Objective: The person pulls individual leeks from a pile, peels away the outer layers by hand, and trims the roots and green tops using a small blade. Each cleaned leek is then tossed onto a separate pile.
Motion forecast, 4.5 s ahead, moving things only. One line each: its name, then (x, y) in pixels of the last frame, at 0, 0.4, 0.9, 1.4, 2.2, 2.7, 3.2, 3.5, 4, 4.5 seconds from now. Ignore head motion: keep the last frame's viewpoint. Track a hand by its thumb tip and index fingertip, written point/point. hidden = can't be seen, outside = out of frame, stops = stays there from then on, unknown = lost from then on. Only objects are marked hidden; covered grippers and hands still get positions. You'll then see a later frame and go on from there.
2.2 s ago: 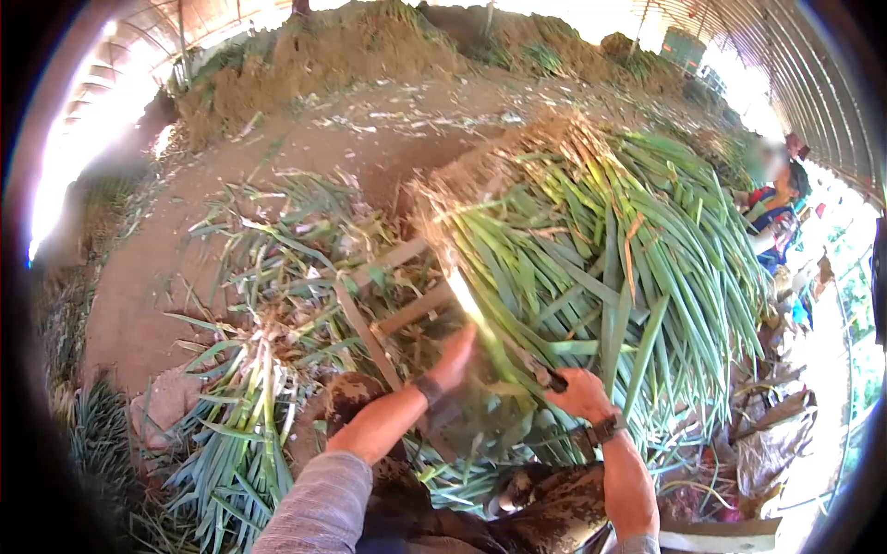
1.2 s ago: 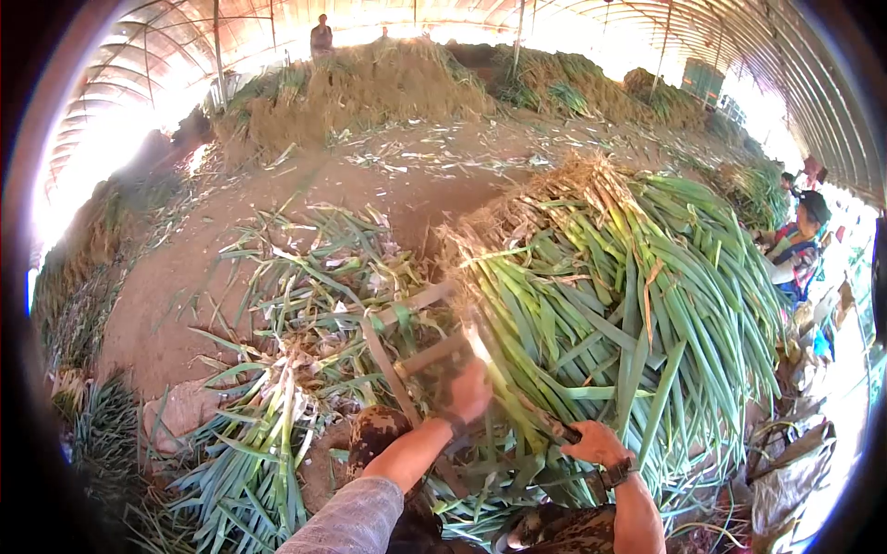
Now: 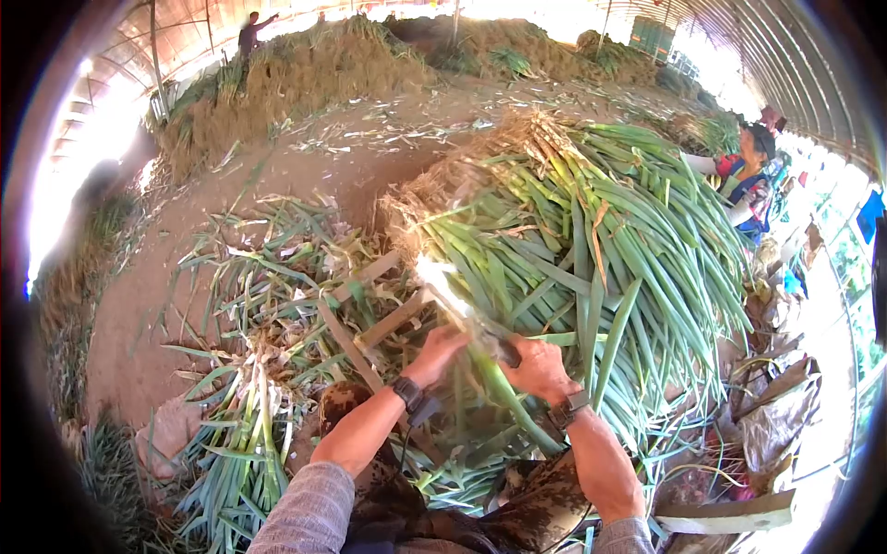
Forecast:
black-handled metal trimming tool: (502, 346) (493, 340) (518, 393) (481, 341) (514, 399) (513, 374) (518, 375) (523, 377) (521, 379) (529, 380)
leek with a white stalk: (478, 353) (475, 351) (411, 319) (442, 341) (339, 288) (167, 345) hidden hidden hidden hidden
left hand: (469, 332)/(471, 329) (464, 334)/(467, 328) (376, 273)/(384, 268) (408, 311)/(424, 311) (277, 218)/(286, 221) (165, 275)/(158, 276) (358, 294)/(360, 303) (452, 321)/(451, 321) (448, 318)/(449, 320) (452, 324)/(453, 315)
right hand: (503, 355)/(511, 340) (497, 349)/(504, 335) (524, 406)/(528, 387) (482, 350)/(488, 330) (524, 418)/(524, 396) (521, 389)/(530, 374) (521, 387)/(533, 377) (522, 389)/(534, 378) (526, 393)/(535, 385) (532, 392)/(540, 385)

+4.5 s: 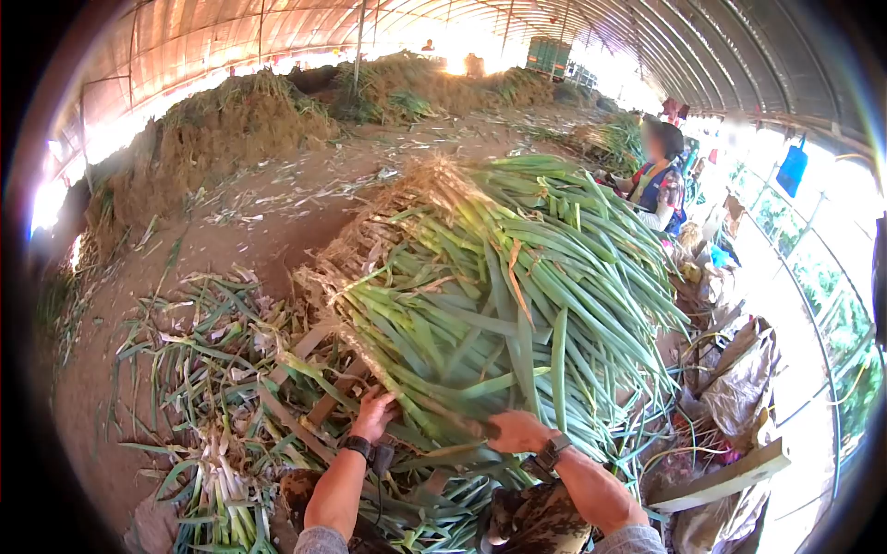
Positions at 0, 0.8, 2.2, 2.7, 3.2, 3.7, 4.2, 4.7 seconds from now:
black-handled metal trimming tool: (480, 428) (470, 430) (448, 401) (444, 410) (432, 400) (440, 429) (439, 438) (387, 442)
leek with bushy roots: (402, 399) (398, 397) (411, 413) (407, 414) (396, 418) (354, 409) (219, 369) (245, 402)
left hand: (391, 388)/(390, 379) (387, 391)/(390, 386) (400, 397)/(404, 398) (397, 400)/(401, 401) (381, 395)/(398, 399) (310, 367)/(330, 373) (167, 325)/(177, 323) (185, 344)/(219, 334)
right hand: (485, 439)/(491, 429) (476, 438)/(484, 426) (450, 416)/(459, 403) (445, 416)/(451, 407) (435, 414)/(440, 400) (445, 437)/(442, 420) (446, 453)/(442, 432) (397, 452)/(393, 431)

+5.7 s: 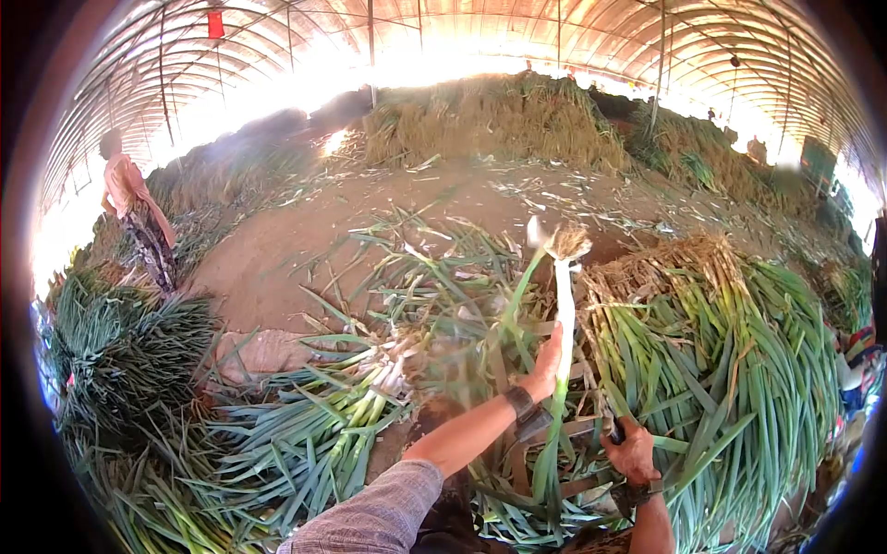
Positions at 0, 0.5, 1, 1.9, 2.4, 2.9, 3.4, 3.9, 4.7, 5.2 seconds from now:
black-handled metal trimming tool: (613, 425) (611, 420) (611, 429) (625, 419) (612, 448) (634, 453) (637, 447) (632, 452) (649, 453) (646, 441)
leek with bushy roots: (561, 388) (566, 371) (571, 374) (587, 410) (544, 320) (331, 327) (340, 383) (351, 430) stops
left hand: (558, 319)/(571, 337) (569, 338)/(568, 351) (567, 341)/(569, 339) (586, 340)/(594, 343) (504, 219)/(517, 239) (362, 308)/(357, 304) (503, 321)/(498, 331) (595, 372)/(593, 375) (609, 410)/(606, 411) (474, 276)/(470, 265)
right hand: (603, 435)/(616, 422) (605, 435)/(616, 418) (608, 436)/(617, 423) (620, 426)/(632, 411) (616, 456)/(621, 441) (631, 469)/(642, 462) (632, 462)/(642, 458) (630, 460)/(639, 457) (643, 465)/(652, 462) (640, 463)/(647, 459)

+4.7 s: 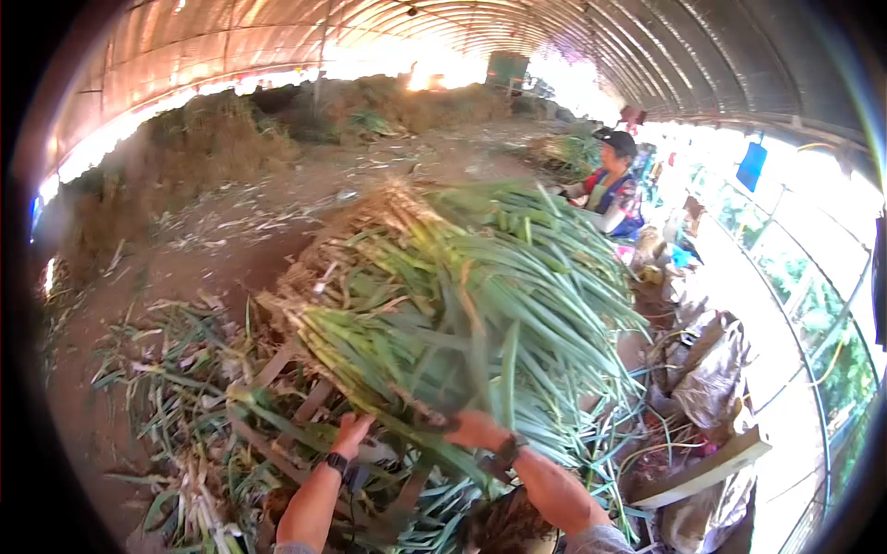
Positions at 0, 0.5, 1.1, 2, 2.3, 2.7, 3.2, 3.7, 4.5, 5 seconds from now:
black-handled metal trimming tool: (441, 421) (431, 411) (433, 398) (434, 416) (434, 421) (435, 431) (439, 444) (430, 450) (434, 466) (436, 470)
slender leek: hidden hidden hidden hidden hidden hidden (353, 412) (347, 420) (355, 436) (360, 441)
left hand: (373, 410)/(373, 410) (149, 405)/(145, 391) unknown
right hand: (444, 436)/(453, 424) (443, 432)/(447, 423) (443, 417)/(443, 405) unknown

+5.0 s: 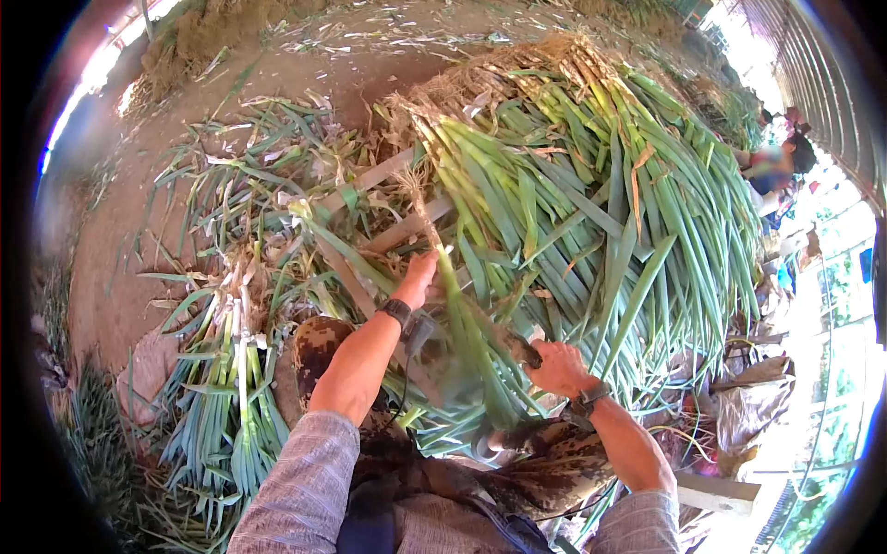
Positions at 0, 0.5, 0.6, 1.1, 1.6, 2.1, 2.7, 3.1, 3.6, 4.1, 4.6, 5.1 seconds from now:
black-handled metal trimming tool: (523, 349) (510, 319) (505, 313) (492, 299) (509, 306) (533, 287) (518, 288) (510, 284) (511, 289) (509, 306) (520, 319) (515, 300)
slender leek: (450, 284) (450, 279) (447, 279) (451, 276) (451, 283) (473, 257) (465, 258) (461, 263) (455, 290) (449, 323) (391, 272) hidden
left hand: (436, 247)/(443, 252) (437, 252)/(440, 254) (441, 254)/(443, 254) (439, 255)/(436, 251) (445, 254)/(430, 240) (458, 223)/(459, 221) (444, 212)/(448, 215) (435, 206)/(443, 217) (416, 201)/(439, 224) (409, 233)/(438, 256) (308, 168)/(332, 176) unknown
right hand: (525, 363)/(534, 348) (509, 329)/(515, 324) (507, 324)/(511, 317) (495, 312)/(503, 304) (513, 320)/(516, 305) (528, 297)/(538, 284) (517, 297)/(524, 283) (508, 292)/(516, 276) (509, 299)/(516, 282) (508, 315)/(516, 291) (523, 340)/(533, 315) (514, 320)/(519, 307)

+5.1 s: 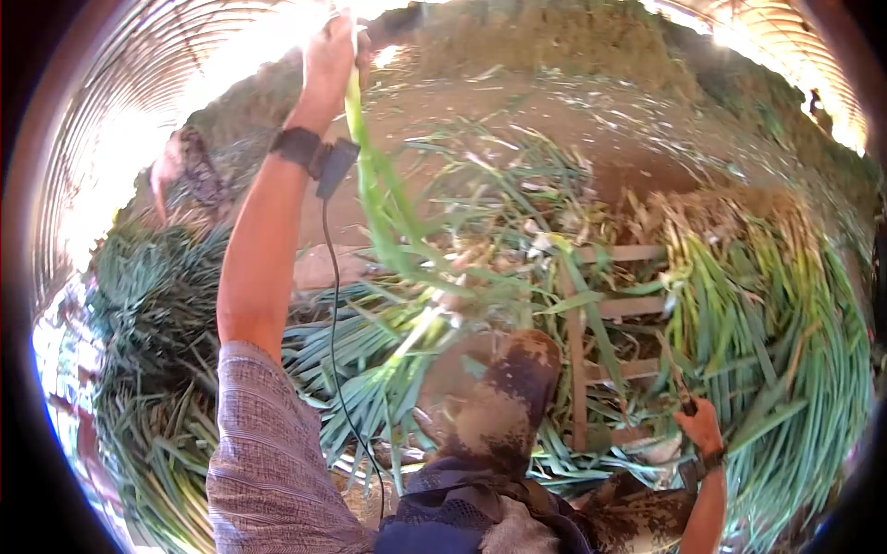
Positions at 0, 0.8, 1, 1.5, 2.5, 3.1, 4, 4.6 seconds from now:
black-handled metal trimming tool: (685, 399) (724, 395) (728, 405) (738, 410) (705, 398) (714, 463) (700, 421) (694, 424)
leek with brown outer skin: hidden hidden hidden hidden (663, 318) (692, 364) (676, 345) (673, 365)
left hand: (353, 17)/(363, 35) (654, 279)/(651, 274) (713, 279)/(707, 269) (730, 313)/(722, 309) (657, 298)/(654, 300) (698, 336)/(702, 348) (676, 322)/(681, 331) (677, 343)/(673, 346)
right hand: (676, 413)/(683, 406) (713, 401)/(714, 410) (717, 412)/(721, 414) (728, 419)/(732, 411) (704, 407)/(713, 400) (709, 471)/(718, 468) (695, 430)/(702, 428) (692, 436)/(700, 427)

